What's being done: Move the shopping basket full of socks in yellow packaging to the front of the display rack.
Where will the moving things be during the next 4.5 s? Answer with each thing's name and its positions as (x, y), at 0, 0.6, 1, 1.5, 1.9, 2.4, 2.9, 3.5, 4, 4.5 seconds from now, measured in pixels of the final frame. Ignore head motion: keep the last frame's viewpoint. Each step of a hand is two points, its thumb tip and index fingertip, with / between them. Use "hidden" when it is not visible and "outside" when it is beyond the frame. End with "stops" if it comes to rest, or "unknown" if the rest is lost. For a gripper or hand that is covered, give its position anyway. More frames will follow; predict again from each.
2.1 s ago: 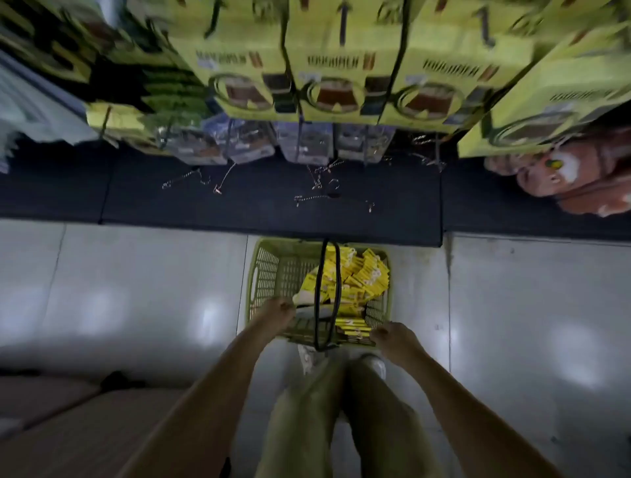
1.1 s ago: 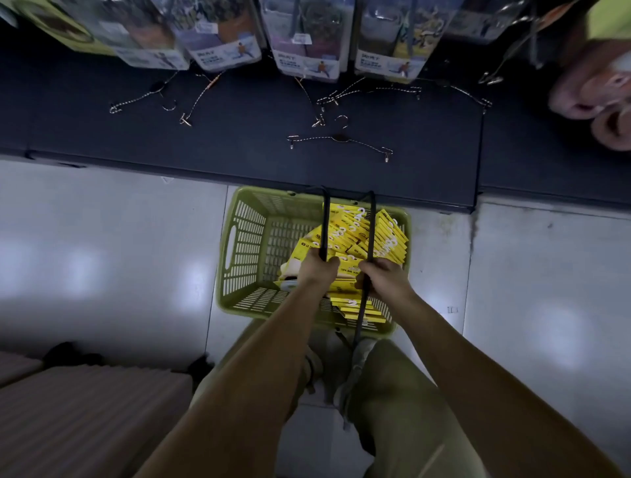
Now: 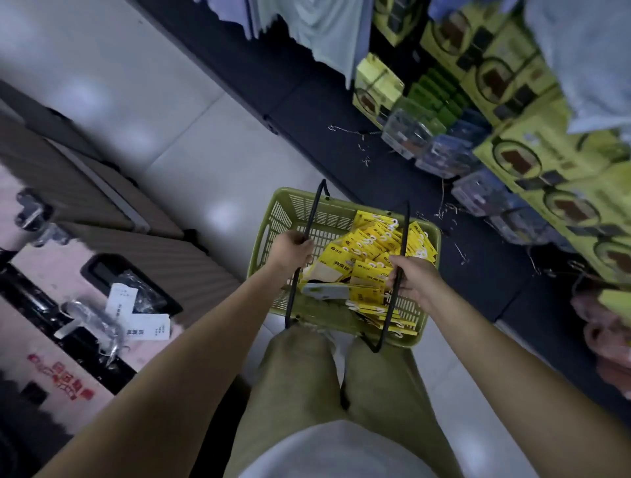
green shopping basket: (343, 266) (222, 115) (95, 15) outside outside outside outside outside outside outside
left hand: (305, 240)/(307, 244) (171, 118)/(180, 129) (52, 27)/(59, 31) outside outside outside outside outside outside outside
right hand: (386, 254)/(386, 261) (260, 91)/(260, 96) outside outside outside outside outside outside outside outside

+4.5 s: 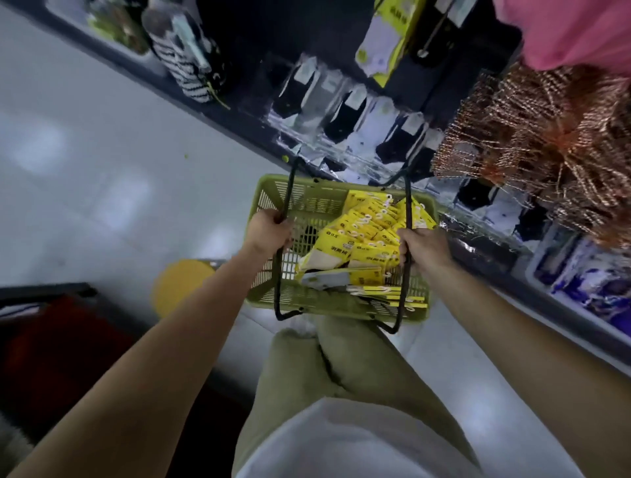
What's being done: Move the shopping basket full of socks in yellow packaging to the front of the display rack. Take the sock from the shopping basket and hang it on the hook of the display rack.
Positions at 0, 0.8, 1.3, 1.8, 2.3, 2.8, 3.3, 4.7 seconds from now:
green shopping basket: (341, 249) (277, 155) (215, 134) (234, 166) (232, 178) (233, 188) (235, 186) (228, 173)
black socks on yellow card: hidden hidden hidden hidden hidden hidden (254, 219) (237, 188)
left hand: (287, 221)/(288, 229) (242, 112)/(237, 120) (186, 101)/(184, 105) (210, 141)/(206, 147) (229, 152)/(220, 155) (195, 150)/(198, 137) (223, 188)/(227, 178) (213, 204)/(203, 199)
right hand: (396, 231)/(397, 247) (318, 166)/(312, 170) (253, 154)/(249, 155) (253, 172)/(253, 174) (261, 175)/(259, 177) (270, 201)/(281, 203) (254, 224)/(263, 207) (240, 178)/(249, 171)

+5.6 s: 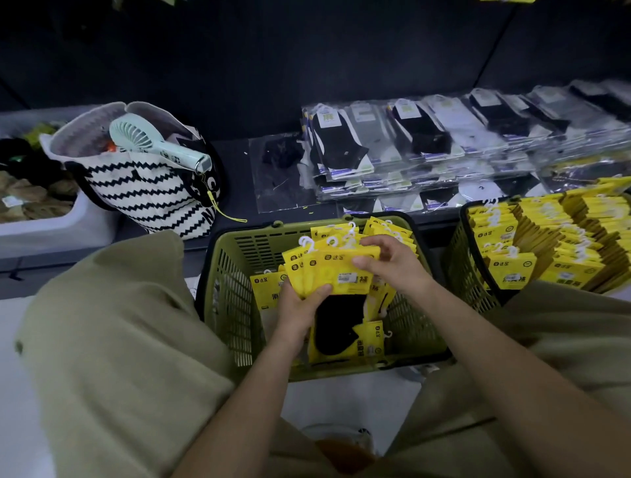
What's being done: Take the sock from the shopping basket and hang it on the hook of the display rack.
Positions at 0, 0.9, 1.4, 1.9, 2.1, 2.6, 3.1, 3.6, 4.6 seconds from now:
gray socks on yellow card: (367, 340) (367, 340) (326, 330) (325, 282) (317, 234) (317, 155) (292, 55) outside outside
black socks on yellow card: (341, 301) (285, 266) (277, 252) (293, 252) (301, 210) (311, 69) outside outside outside
left hand: (329, 284)/(312, 270) (269, 261)/(255, 246) (264, 241)/(252, 228) (288, 242)/(275, 232) (307, 223)/(292, 211) (318, 134)/(310, 120) (264, 2)/(258, 5) outside outside
right hand: (351, 258)/(359, 245) (385, 326)/(374, 322) (383, 321)/(374, 319) (334, 255)/(326, 254) (327, 198)/(322, 189) (331, 102)/(341, 75) outside outside outside

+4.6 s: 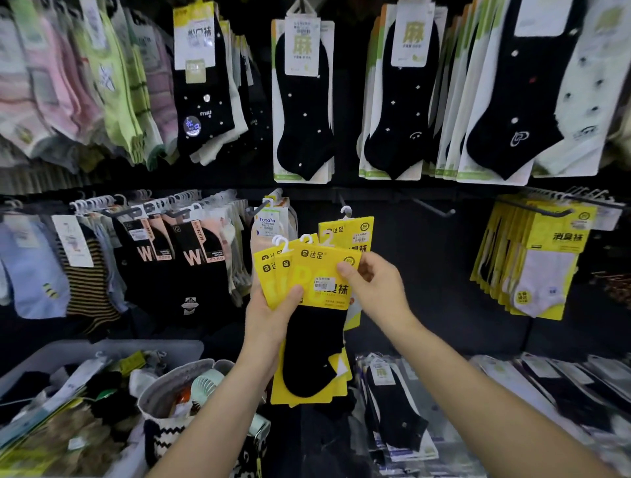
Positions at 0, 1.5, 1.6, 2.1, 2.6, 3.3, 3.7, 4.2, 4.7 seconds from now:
black socks on yellow card: (315, 320) (347, 226) (347, 226) hidden hidden hidden hidden hidden hidden
white socks on yellow card: hidden (355, 320) (362, 307) (348, 287) (347, 229) hidden hidden hidden hidden
white socks on yellow card: hidden (311, 309) (314, 316) (295, 315) (347, 321) (347, 280) (347, 228) hidden hidden
lilac socks on yellow card: hidden hidden hidden (267, 238) (302, 271) (292, 314) (337, 315) (350, 286) (345, 276)
left hand: (298, 285)/(288, 271) (310, 268)/(326, 255) (299, 266)/(313, 248) (272, 265)/(279, 264) (315, 267)/(327, 248) (281, 274)/(283, 275) (329, 275)/(329, 270) (323, 278)/(315, 263) (316, 320)/(299, 302)
right hand: (338, 263)/(341, 266) (370, 258)/(369, 263) (381, 248)/(379, 252) (361, 233)/(369, 239) (359, 261)/(360, 265) (360, 235)/(368, 237) (353, 270)/(354, 264) (361, 242)/(359, 236) (378, 297)/(382, 292)

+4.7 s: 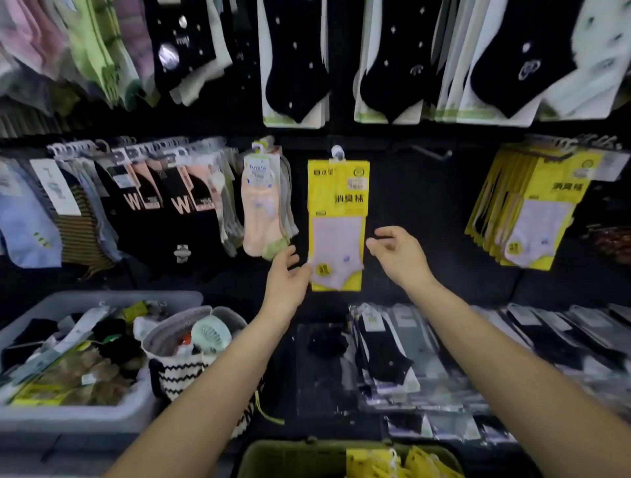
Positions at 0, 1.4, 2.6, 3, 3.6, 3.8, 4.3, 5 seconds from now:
bunch of yellow sock packs with pink pair: hidden outside outside outside outside outside (310, 474) outside
left hand: (307, 267)/(292, 250) outside outside outside outside outside outside outside
right hand: (369, 245)/(373, 240) outside outside outside outside outside outside outside

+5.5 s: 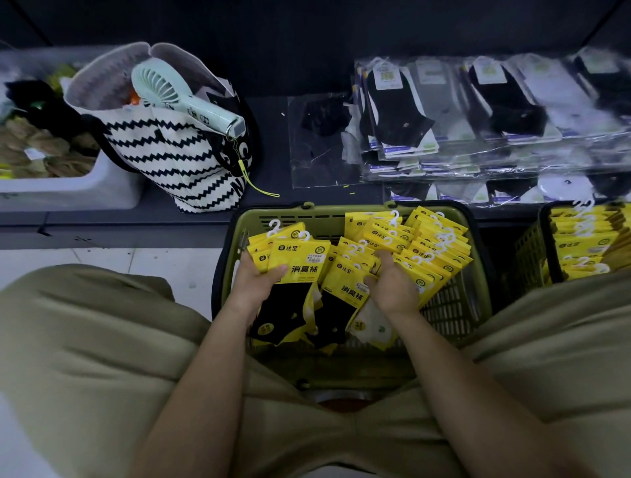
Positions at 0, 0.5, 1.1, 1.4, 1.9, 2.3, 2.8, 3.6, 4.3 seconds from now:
black socks with green motif on yellow card: (290, 291) (295, 304) (298, 302) (291, 298) (300, 286) (297, 302) (317, 277) outside outside
bunch of yellow sock packs with pink pair: (274, 239) (290, 259) (297, 268) (292, 264) (299, 257) (292, 259) (298, 204) outside hidden
left hand: (284, 265)/(272, 247) (298, 285)/(292, 263) (300, 293)/(293, 271) (299, 291)/(292, 270) (299, 289)/(295, 261) (299, 285)/(292, 266) (310, 225)/(310, 213) outside unknown
right hand: (366, 277)/(377, 253) (352, 283)/(367, 263) (343, 271)/(361, 253) (335, 272)/(344, 262) (337, 256)/(339, 248) (348, 245)/(351, 237) (344, 212)/(354, 210) outside outside

